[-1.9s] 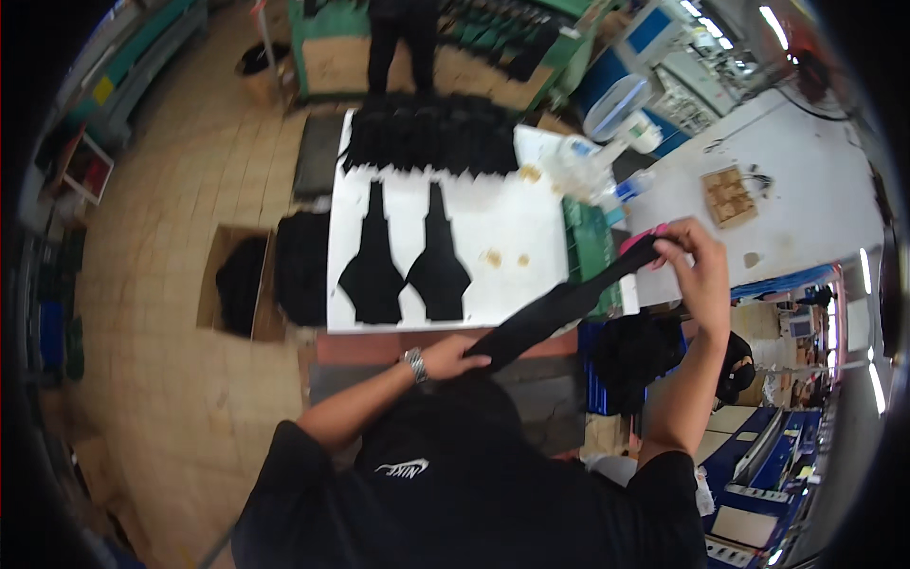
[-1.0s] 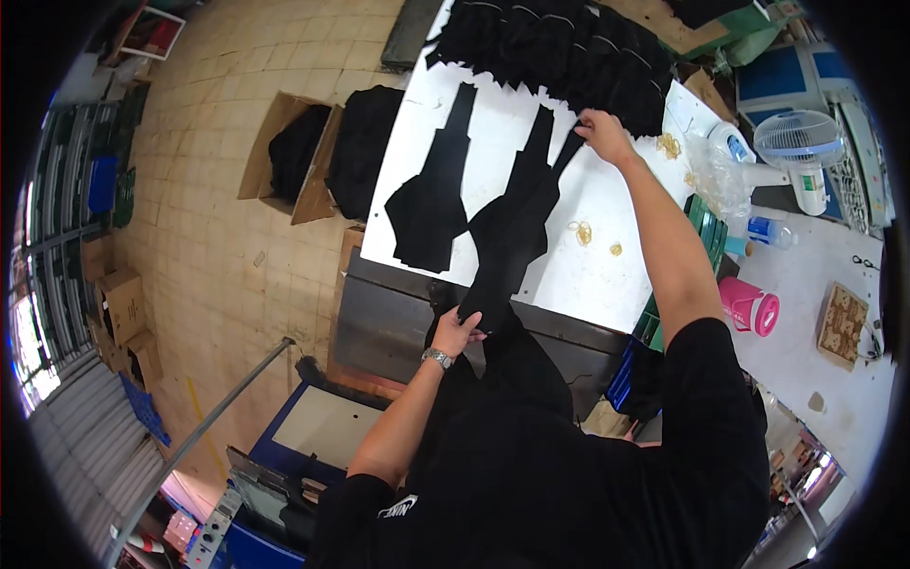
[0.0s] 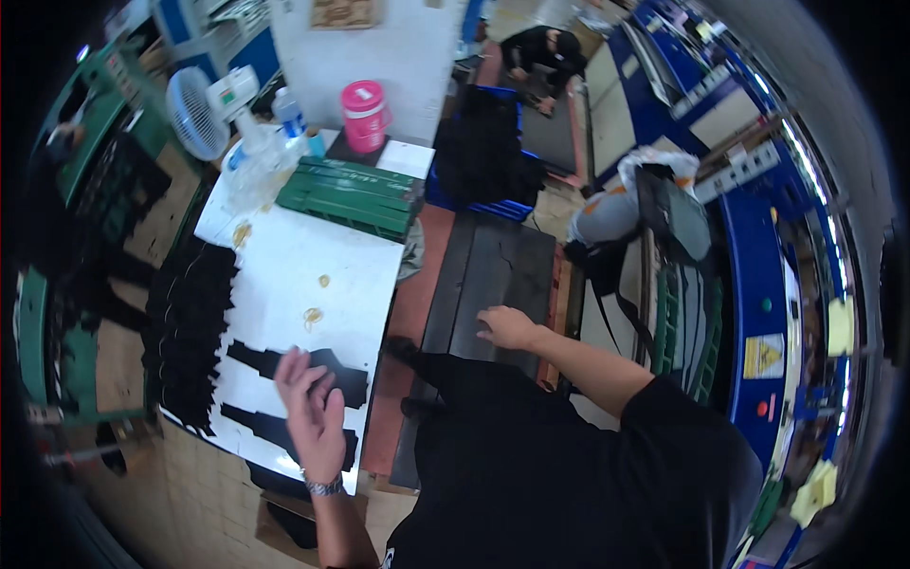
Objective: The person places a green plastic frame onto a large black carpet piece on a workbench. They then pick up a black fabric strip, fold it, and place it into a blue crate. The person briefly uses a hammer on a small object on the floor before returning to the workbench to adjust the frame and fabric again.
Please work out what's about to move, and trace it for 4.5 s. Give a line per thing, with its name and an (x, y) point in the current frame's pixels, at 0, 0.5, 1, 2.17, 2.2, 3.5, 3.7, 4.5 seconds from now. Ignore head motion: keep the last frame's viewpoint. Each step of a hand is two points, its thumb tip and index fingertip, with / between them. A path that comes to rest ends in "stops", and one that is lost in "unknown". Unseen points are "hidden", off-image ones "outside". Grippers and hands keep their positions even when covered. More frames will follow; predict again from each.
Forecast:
left hand: (337, 400)/(328, 383) (620, 279)/(686, 131) (815, 173)/(805, 125) (467, 206)/(463, 214) (469, 208)/(464, 216) (465, 188)/(460, 194) (461, 188)/(458, 193) (482, 174)/(478, 178)
right hand: (479, 341)/(481, 326) (530, 359)/(530, 348) (582, 288)/(581, 279) (632, 264)/(646, 253) (632, 264)/(647, 253) (654, 268)/(666, 266) (652, 260)/(666, 258) (647, 264)/(662, 261)

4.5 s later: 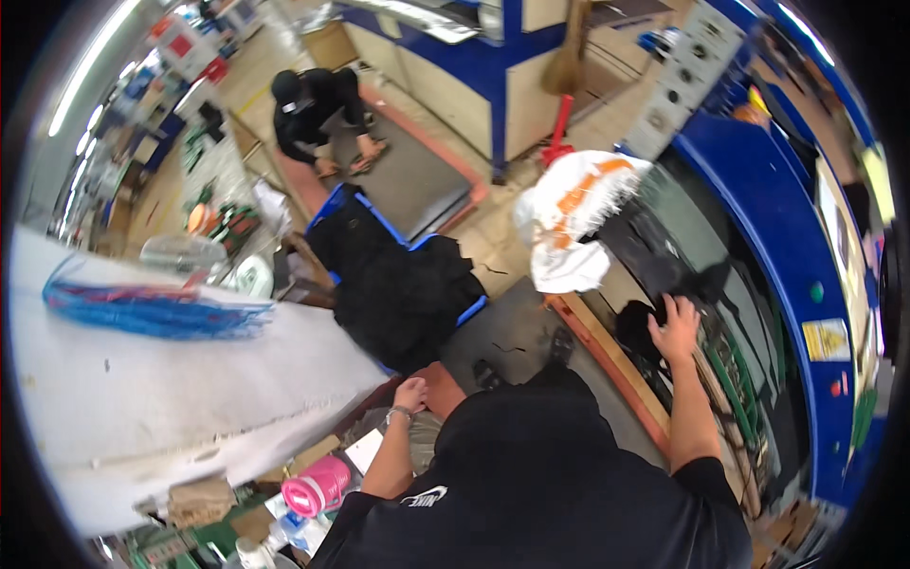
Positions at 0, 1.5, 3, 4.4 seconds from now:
wooden-handled claw hammer: hidden hidden (865, 330) (655, 265)
left hand: (424, 380)/(425, 380) (430, 397)/(431, 397) (491, 356)/(489, 354) (636, 345)/(635, 320)
right hand: (654, 318)/(667, 295) (657, 314)/(670, 292) (867, 357)/(868, 359) (653, 285)/(644, 268)

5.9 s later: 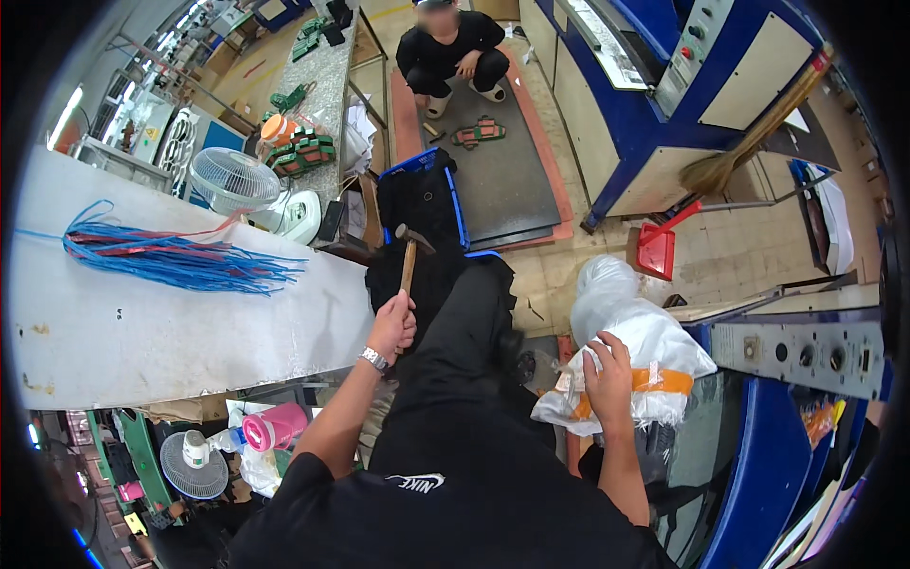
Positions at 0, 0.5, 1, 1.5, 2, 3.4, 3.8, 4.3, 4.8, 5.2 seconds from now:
wooden-handled claw hammer: (408, 269) (416, 170) (456, 138) (472, 133) (469, 132) (449, 151) (424, 141) stops
small green cutting die with pink padding: (479, 134) (479, 134) (479, 134) (479, 134) (473, 137) (463, 121) (454, 123) stops
left hand: (403, 291)/(411, 309) (409, 181)/(405, 189) (454, 143)/(456, 150) (483, 138)/(476, 141) (484, 143)/(485, 149) (434, 153)/(439, 154) (417, 149)/(417, 144) (416, 150)/(412, 145) (428, 157)/(425, 154) (433, 159)/(431, 155)
right hand: (586, 356)/(591, 344) (599, 312)/(605, 300) (518, 140)/(524, 144) (464, 137)/(473, 137) (465, 134)/(469, 131) (488, 137)/(481, 136) (503, 136)/(491, 129) (473, 129)/(471, 129) (523, 151)/(519, 148) (523, 153)/(518, 151)

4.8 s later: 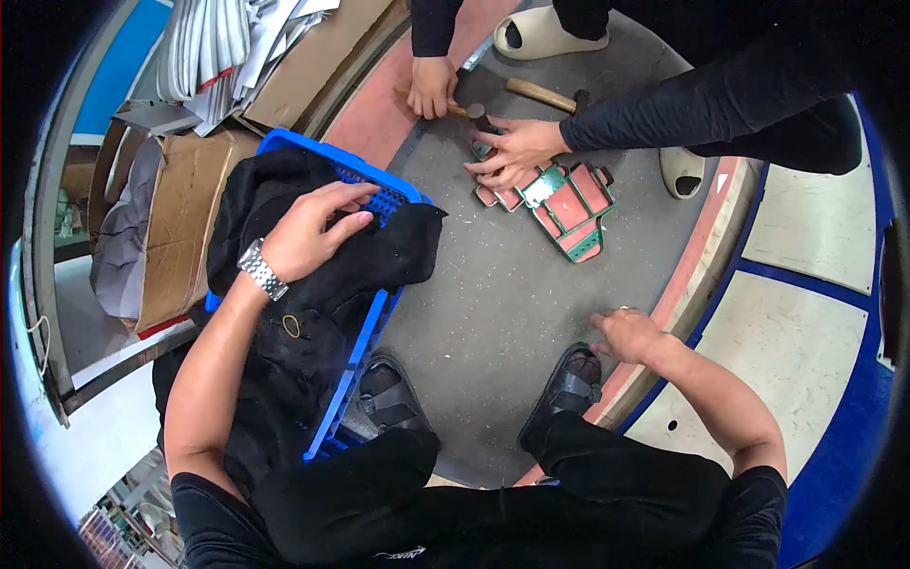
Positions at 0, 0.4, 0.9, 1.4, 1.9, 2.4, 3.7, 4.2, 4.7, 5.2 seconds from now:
left hand: (364, 219)/(375, 191) (374, 238)/(384, 213) (393, 255)/(399, 231) (397, 269)/(403, 248) (373, 413)/(386, 375) unknown
right hand: (596, 349)/(597, 324) (593, 342)/(591, 317) (597, 339)/(597, 315) (596, 332)/(593, 307) (604, 341)/(607, 317) (655, 529)/(655, 501) outside/(541, 548) (138, 542)/(135, 524) outside/(159, 566) outside

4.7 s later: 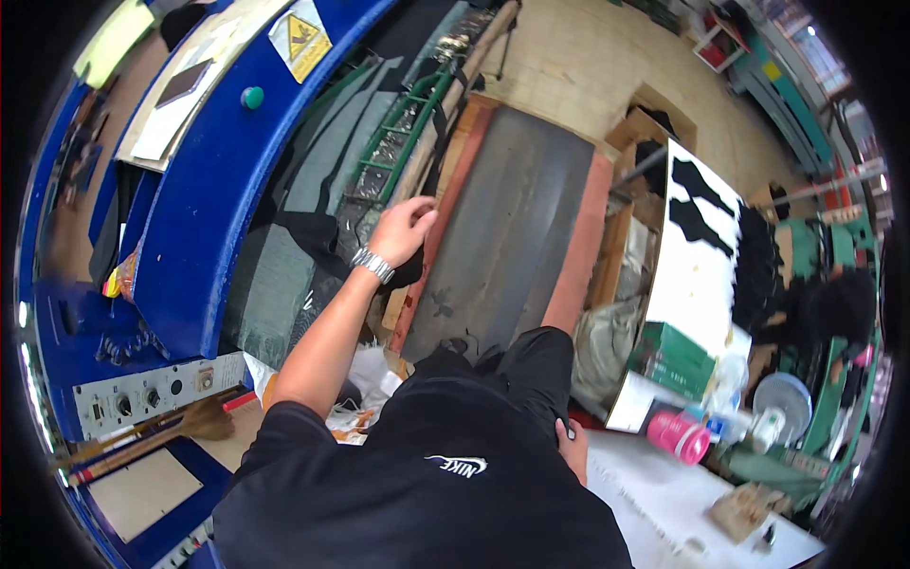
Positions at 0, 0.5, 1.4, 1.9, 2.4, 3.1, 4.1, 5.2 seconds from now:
long green cutting die frame: hidden (319, 99) (319, 99) (319, 99) (300, 139) (277, 156) (323, 115) (428, 18)
left hand: (434, 219)/(431, 206) (394, 246)/(370, 243) (391, 261)/(381, 270) (426, 194)/(397, 211) (422, 245)/(410, 257) (515, 275)/(514, 284) (612, 194)/(612, 207) (418, 80)/(404, 86)
right hand: (558, 423)/(568, 421) (606, 223)/(610, 207) (408, 71)/(398, 66) (368, 109)/(342, 100) (367, 98)/(335, 83) (316, 126)/(287, 115) (358, 92)/(327, 91) (465, 13)/(439, 6)

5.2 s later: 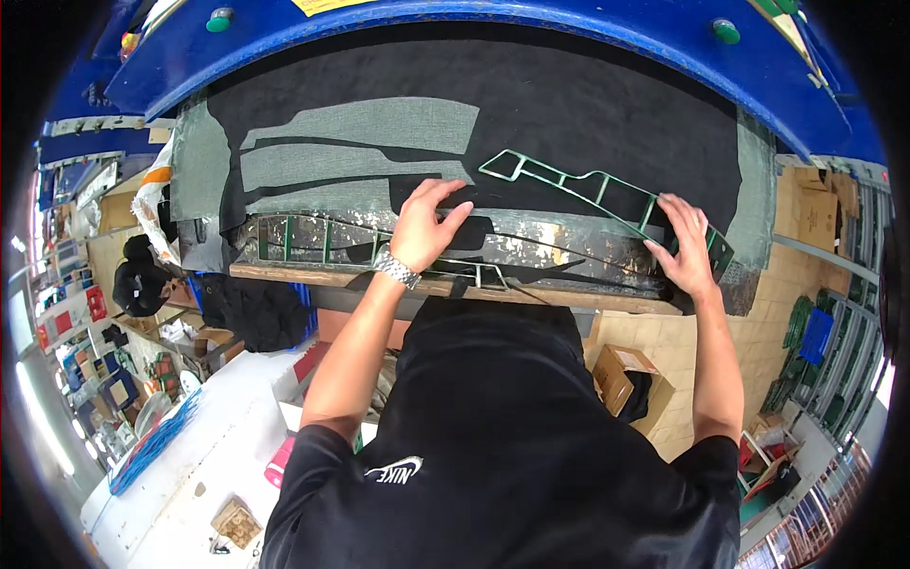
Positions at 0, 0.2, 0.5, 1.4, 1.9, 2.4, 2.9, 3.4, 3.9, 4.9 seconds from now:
long green cutting die frame: (604, 195) (625, 191) (635, 191) (654, 197) (669, 199) (715, 229) (712, 284) (620, 204) (587, 192) (639, 200)
left hand: (466, 206)/(460, 185) (467, 208)/(457, 186) (454, 203)/(443, 192) (444, 199)/(432, 189) (457, 202)/(444, 175) (496, 223)/(525, 194) (511, 306)/(531, 287) (473, 203)/(455, 175) (479, 211)/(466, 182) (454, 214)/(442, 186)
right hand: (652, 245)/(661, 202) (647, 224)/(646, 180) (650, 228)/(660, 177) (686, 254)/(706, 234) (693, 244)/(718, 224) (716, 261)/(683, 247) (808, 280)/(787, 240) (598, 204)/(572, 117) (573, 209)/(539, 134) (689, 230)/(715, 214)

